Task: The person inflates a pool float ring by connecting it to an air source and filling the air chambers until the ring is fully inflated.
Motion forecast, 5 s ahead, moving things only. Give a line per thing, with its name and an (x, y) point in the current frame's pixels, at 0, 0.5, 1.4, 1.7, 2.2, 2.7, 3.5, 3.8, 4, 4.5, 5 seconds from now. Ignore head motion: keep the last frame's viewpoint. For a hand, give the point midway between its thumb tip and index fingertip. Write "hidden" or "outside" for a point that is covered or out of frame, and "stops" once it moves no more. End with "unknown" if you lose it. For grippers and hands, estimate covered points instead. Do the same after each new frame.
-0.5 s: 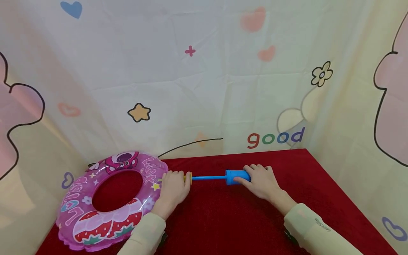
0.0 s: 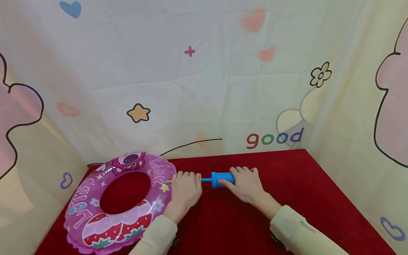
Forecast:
pink inflatable swim ring: (120, 203) (123, 204) (124, 203) (126, 202) (125, 202) (126, 203) (126, 201) (125, 202) (129, 203) stops
blue and yellow hand pump: (212, 180) (211, 181) (225, 182) (218, 179) (209, 180) (222, 178) (220, 178) (214, 181) (214, 183) (222, 181) (232, 182)
right hand: (226, 174) (223, 175) (248, 174) (234, 172) (219, 173) (243, 172) (240, 172) (227, 176) (225, 177) (241, 176) (258, 178)

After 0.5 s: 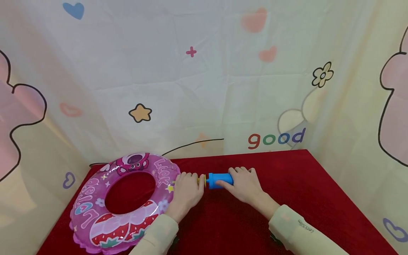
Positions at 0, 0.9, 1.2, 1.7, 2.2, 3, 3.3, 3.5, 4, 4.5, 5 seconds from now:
pink inflatable swim ring: (125, 203) (126, 202) (127, 202) (127, 202) (128, 202) (128, 201) (127, 202) (131, 202) (131, 202) (133, 202) (138, 202)
blue and yellow hand pump: (212, 181) (227, 182) (219, 179) (211, 180) (223, 178) (222, 178) (215, 181) (216, 183) (223, 181) (233, 182) (231, 180)
left hand: (203, 177) (203, 178) (203, 176) (203, 177) (202, 177) (204, 176) (204, 177) (208, 178) (207, 179) (207, 180) (213, 176)
right hand: (224, 176) (249, 174) (235, 172) (221, 173) (244, 172) (241, 172) (229, 176) (227, 178) (242, 176) (259, 178) (249, 176)

